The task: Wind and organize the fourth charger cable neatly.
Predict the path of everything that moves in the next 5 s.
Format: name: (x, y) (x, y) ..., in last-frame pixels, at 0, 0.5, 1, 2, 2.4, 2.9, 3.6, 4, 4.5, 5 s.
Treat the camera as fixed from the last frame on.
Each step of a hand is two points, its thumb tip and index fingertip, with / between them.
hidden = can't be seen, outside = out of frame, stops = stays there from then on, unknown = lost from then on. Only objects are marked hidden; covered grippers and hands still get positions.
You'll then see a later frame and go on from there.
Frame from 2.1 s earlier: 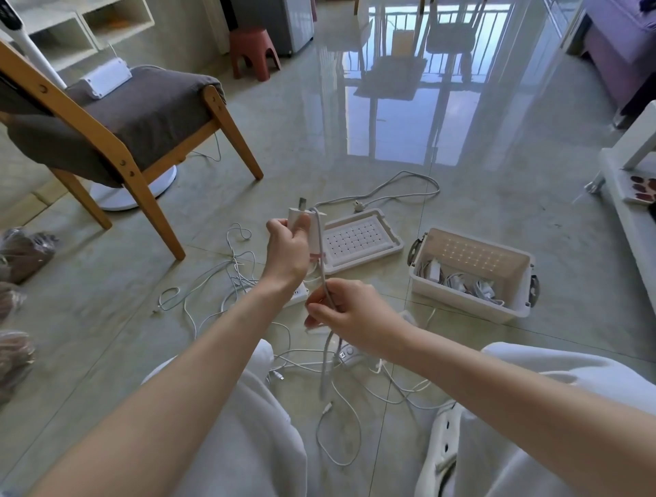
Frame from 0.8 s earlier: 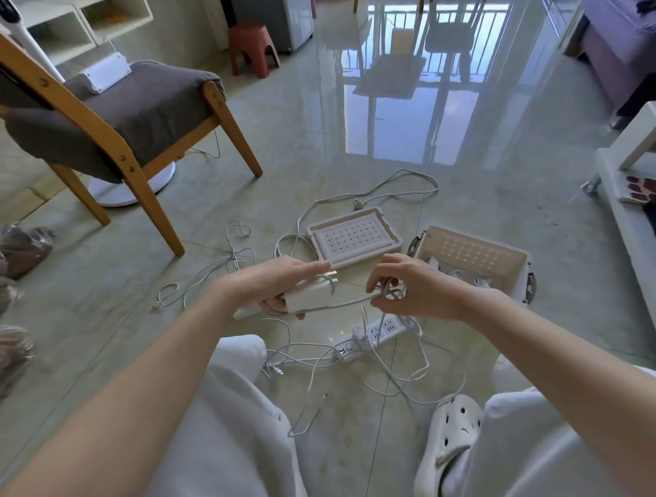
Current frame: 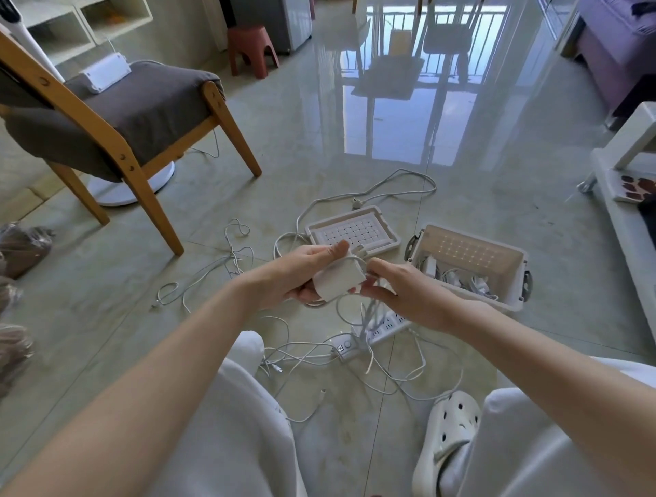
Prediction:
white charger with cable: (339, 278) (334, 253) (330, 230) (309, 219) (263, 212) (330, 221) (266, 206) (327, 214) (322, 206) (323, 217)
left hand: (348, 243)/(355, 272) (349, 258)/(335, 255) (333, 230)/(319, 219) (324, 230)/(302, 214) (278, 216)/(255, 209) (349, 227)/(331, 224) (281, 203)/(265, 205) (344, 217)/(322, 208) (337, 205)/(314, 200) (334, 203)/(339, 216)
right hand: (364, 288)/(364, 282) (364, 264)/(365, 271) (336, 266)/(337, 265) (361, 260)/(355, 266) (381, 350)/(374, 350) (361, 269)/(358, 264) (405, 340)/(408, 348) (362, 285)/(354, 267) (374, 262)/(365, 259) (377, 302)/(373, 302)

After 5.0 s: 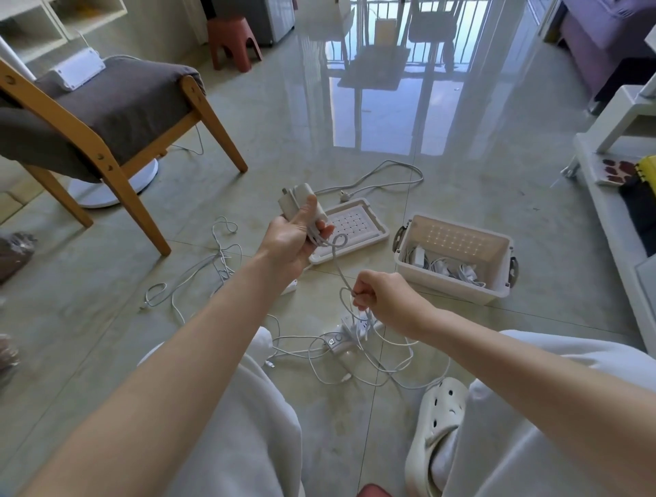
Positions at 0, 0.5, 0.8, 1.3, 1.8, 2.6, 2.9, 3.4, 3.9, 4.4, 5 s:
white charger with cable: (303, 210) (323, 210) (319, 204) (321, 210) (333, 267) (309, 225) (311, 217) (325, 235) (324, 246) (316, 224) (316, 219)
left hand: (313, 196)/(319, 209) (343, 213)/(339, 217) (338, 206)/(317, 201) (337, 209)/(331, 212) (342, 225)/(356, 249) (319, 222)/(302, 218) (297, 195)/(313, 211) (321, 201)/(342, 221) (335, 244)/(325, 243) (321, 220)/(308, 219) (297, 199)/(311, 215)
right hand: (361, 294)/(357, 294) (343, 249)/(339, 248) (373, 258)/(370, 270) (337, 281)/(338, 300) (353, 276)/(378, 289) (334, 264)/(335, 274) (315, 294)/(317, 297) (343, 274)/(361, 290) (375, 244)/(382, 252) (330, 264)/(328, 260) (322, 244)/(326, 248)

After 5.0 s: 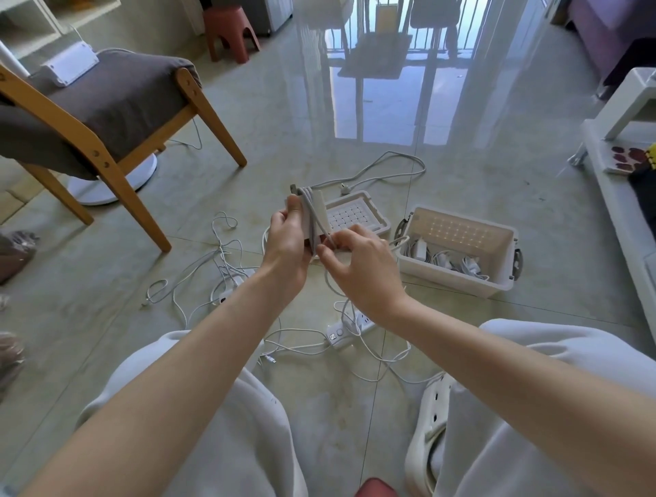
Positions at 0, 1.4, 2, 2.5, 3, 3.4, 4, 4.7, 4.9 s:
white charger with cable: (312, 214) (291, 201) (332, 237) (307, 255) (299, 239) (304, 243) (300, 277) (311, 275) (311, 278)
left hand: (292, 194)/(307, 210) (297, 187)/(307, 195) (334, 228)/(349, 222) (319, 250)/(328, 252) (310, 224)/(316, 235) (314, 229)/(325, 230) (314, 275)/(322, 274) (326, 282)/(327, 279) (324, 298)/(318, 286)
right hand: (318, 241)/(322, 244) (314, 285)/(328, 298) (337, 277)/(353, 284) (332, 288)/(338, 287) (322, 329)/(301, 332) (339, 285)/(371, 298) (348, 291)/(324, 289) (351, 285)/(347, 283) (372, 266)/(368, 264)

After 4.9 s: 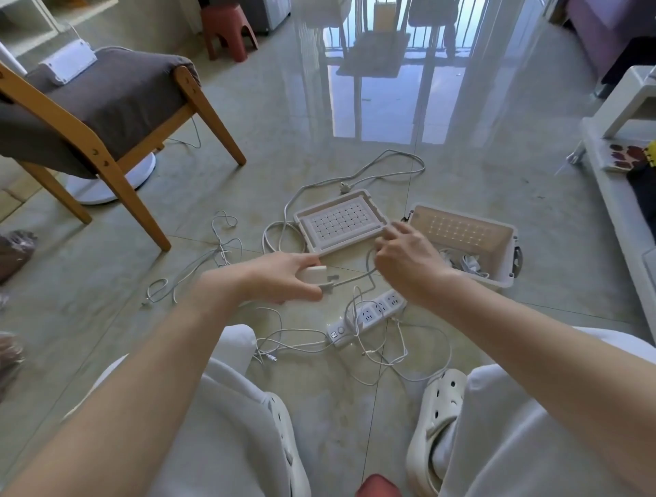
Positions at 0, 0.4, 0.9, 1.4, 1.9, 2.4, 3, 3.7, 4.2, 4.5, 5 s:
white charger with cable: (314, 276) (304, 247) (320, 235) (316, 211) (306, 208) (301, 208) (298, 211) (302, 207) (282, 204) (289, 195) (310, 219)
left hand: (327, 296)/(322, 283) (315, 265)/(300, 229) (333, 267)/(316, 235) (353, 217)/(310, 206) (331, 205)/(299, 202) (294, 191)/(309, 207) (292, 190)/(305, 206) (308, 191)/(310, 204) (275, 186)/(290, 198) (270, 180)/(288, 191) (309, 203)/(324, 219)
right hand: (375, 263)/(371, 262) (356, 260)/(365, 272) (345, 263)/(336, 270) (327, 266)/(316, 263) (335, 268)/(352, 259) (345, 289)/(348, 283) (369, 261)/(361, 277) (330, 281)/(349, 290) (328, 252)/(316, 272) (362, 273)/(365, 290) (355, 211)/(342, 201)

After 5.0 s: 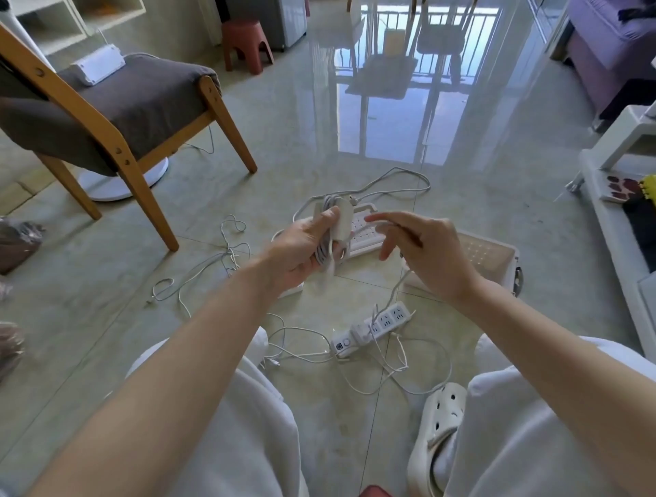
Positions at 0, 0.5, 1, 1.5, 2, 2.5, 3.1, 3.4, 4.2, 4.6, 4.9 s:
white charger with cable: (336, 225) (309, 214) (307, 216) (306, 221) (279, 208) (314, 225) (317, 212) (308, 206) (327, 216) (340, 269) (329, 267)
left hand: (335, 211)/(349, 226) (305, 195)/(317, 213) (302, 198)/(315, 217) (308, 201)/(317, 222) (283, 193)/(286, 210) (328, 218)/(311, 222) (326, 202)/(315, 205) (321, 201)/(307, 205) (328, 199)/(343, 215) (353, 266)/(359, 263) (341, 289)/(337, 265)
right hand: (381, 220)/(369, 210) (379, 255)/(383, 274) (427, 222)/(415, 235) (434, 183)/(424, 200) (422, 268)/(416, 280) (406, 208)/(380, 197) (343, 276)/(330, 254) (358, 244)/(345, 251) (337, 301)/(333, 286) (364, 284)/(372, 299) (371, 258)/(372, 276)

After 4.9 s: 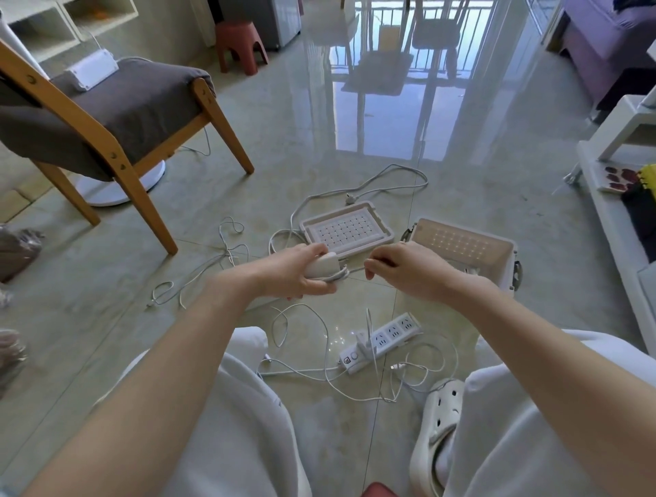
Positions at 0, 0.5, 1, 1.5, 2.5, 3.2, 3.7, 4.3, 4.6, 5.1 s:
white charger with cable: (324, 266) (329, 240) (334, 217) (348, 248) (358, 241) (326, 214) (342, 226) (365, 227) (363, 227) (365, 235)
left hand: (337, 288)/(332, 264) (346, 256)/(322, 226) (323, 207)/(342, 211) (353, 209)/(360, 232) (341, 222)/(369, 219) (303, 192)/(338, 197) (320, 212)/(352, 219) (351, 216)/(376, 210) (354, 222)/(378, 212) (403, 240)/(379, 234)
right hand: (365, 257)/(367, 275) (356, 251)/(346, 251) (333, 285)/(323, 305) (358, 260)/(354, 262) (373, 234)/(363, 238) (341, 294)/(340, 279) (353, 253)/(340, 256) (346, 258)/(337, 246) (343, 259)/(331, 247) (379, 263)/(366, 251)

